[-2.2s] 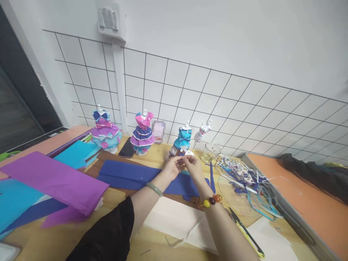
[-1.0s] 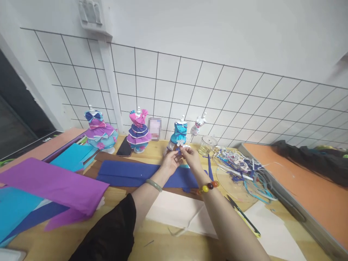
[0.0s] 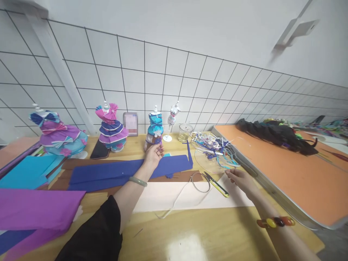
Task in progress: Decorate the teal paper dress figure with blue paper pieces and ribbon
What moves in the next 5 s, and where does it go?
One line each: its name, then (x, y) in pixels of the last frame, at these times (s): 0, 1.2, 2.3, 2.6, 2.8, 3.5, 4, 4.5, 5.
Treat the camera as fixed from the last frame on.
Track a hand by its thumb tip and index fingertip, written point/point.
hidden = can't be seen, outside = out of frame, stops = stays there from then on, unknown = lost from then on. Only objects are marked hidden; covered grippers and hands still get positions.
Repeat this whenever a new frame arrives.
left hand: (160, 145)/(159, 144) (173, 152)/(171, 150) (157, 144)/(158, 145) (156, 144)/(157, 145) (157, 144)/(156, 146) (156, 145)/(156, 147) stops
right hand: (225, 171)/(225, 175) (220, 164)/(219, 166) (164, 146)/(164, 146) (159, 144)/(159, 143) (159, 145)/(159, 144) (158, 143)/(158, 143) (159, 142)/(158, 143) (158, 142)/(160, 144) (166, 137)/(167, 141)

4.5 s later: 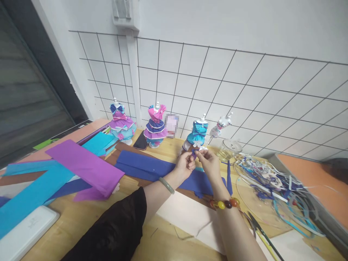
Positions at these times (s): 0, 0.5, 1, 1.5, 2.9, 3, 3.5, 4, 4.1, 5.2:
white ribbon strip: (200, 230) (200, 230) (200, 230) (200, 230) (200, 230) (200, 230) (200, 230) (226, 217) (228, 217) (243, 219)
left hand: (192, 153)/(191, 156) (191, 153)/(190, 156) (190, 154)/(189, 157) (190, 155)/(188, 157) (206, 169)/(207, 167) (210, 172)/(211, 169) (217, 204)/(217, 204) (220, 217)/(217, 222) (222, 217)/(219, 222) (249, 221)/(244, 215)
right hand: (196, 151)/(198, 154) (208, 149)/(206, 153) (210, 118)/(210, 111) (204, 116)/(201, 114) (237, 149)/(235, 143) (244, 174)/(241, 168) (253, 238)/(244, 234) (235, 228)/(235, 233) (237, 227)/(236, 233) (242, 225)/(239, 224)

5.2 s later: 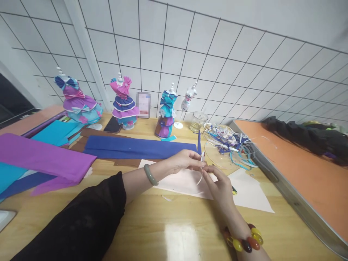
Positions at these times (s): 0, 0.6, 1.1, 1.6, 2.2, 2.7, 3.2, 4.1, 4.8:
left hand: (207, 165)/(205, 164) (209, 171)/(208, 164) (208, 173)/(210, 165) (206, 169)/(209, 166) (208, 167)/(209, 165) (211, 167)/(209, 164) (208, 164)/(206, 163) stops
right hand: (204, 172)/(202, 172) (208, 170)/(206, 167) (208, 170)/(206, 168) (209, 169)/(206, 169) (210, 167)/(206, 167) (210, 167)/(207, 165) (207, 169)/(204, 161) (208, 169)/(206, 171) (209, 168)/(206, 171)

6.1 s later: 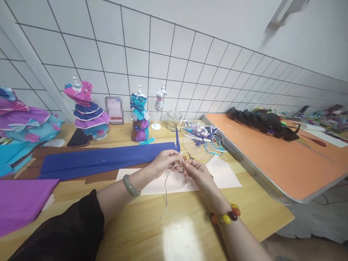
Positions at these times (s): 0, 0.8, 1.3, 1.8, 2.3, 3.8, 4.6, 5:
white ribbon strip: (178, 162) (178, 158) (177, 157) (176, 152) (172, 150) (178, 159) (177, 163) (176, 163)
small yellow-handled snips: hidden hidden hidden hidden (198, 166) (191, 168) (191, 171) (191, 171)
left hand: (184, 157)/(182, 161) (185, 163)/(183, 159) (186, 163)/(182, 157) (182, 159)/(179, 153) (180, 156)/(177, 151) (184, 168)/(181, 161) (184, 172)/(183, 165) (184, 173)/(184, 166)
right hand: (186, 164)/(184, 168) (185, 164)/(183, 163) (186, 164)/(183, 164) (197, 161)/(194, 158) (203, 172)/(201, 170) (197, 165)/(192, 175) (196, 168)/(193, 179) (194, 169)/(193, 180)

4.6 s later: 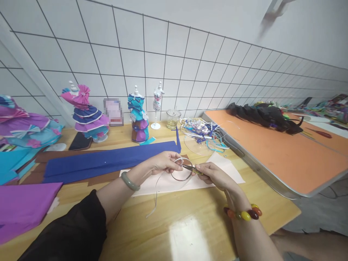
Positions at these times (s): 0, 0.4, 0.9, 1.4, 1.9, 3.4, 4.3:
white ribbon strip: (177, 161) (176, 162) (175, 159) (174, 156) (172, 148) (173, 149) (188, 155)
small yellow-handled snips: (192, 169) (191, 169) (190, 168) (196, 163) (192, 163) (186, 164) (186, 164)
left hand: (184, 170)/(183, 164) (185, 171)/(185, 164) (183, 169)/(184, 161) (181, 165)/(181, 156) (180, 156)/(178, 149) (180, 154)/(180, 145) (189, 163)/(186, 151)
right hand: (196, 165)/(195, 176) (195, 166)/(194, 177) (196, 166)/(194, 176) (202, 161)/(198, 167) (195, 165)/(195, 167) (195, 159)/(191, 159) (190, 160)/(195, 144)

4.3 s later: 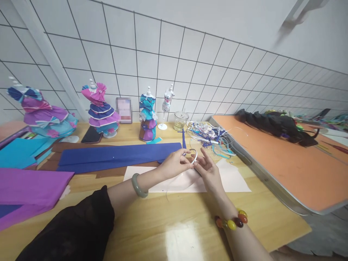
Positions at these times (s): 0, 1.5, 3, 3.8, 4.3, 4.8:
white ribbon strip: (194, 158) (189, 168) stops
left hand: (195, 166)/(193, 154) (182, 160)/(188, 154) (190, 158)/(191, 161) (190, 165)/(191, 166) (192, 167)/(192, 168) (192, 164)/(191, 166)
right hand: (196, 163)/(202, 147) (200, 164)/(199, 156) (192, 167)/(190, 157) (194, 169)/(188, 163) (193, 164)/(191, 167) (195, 164)/(191, 162)

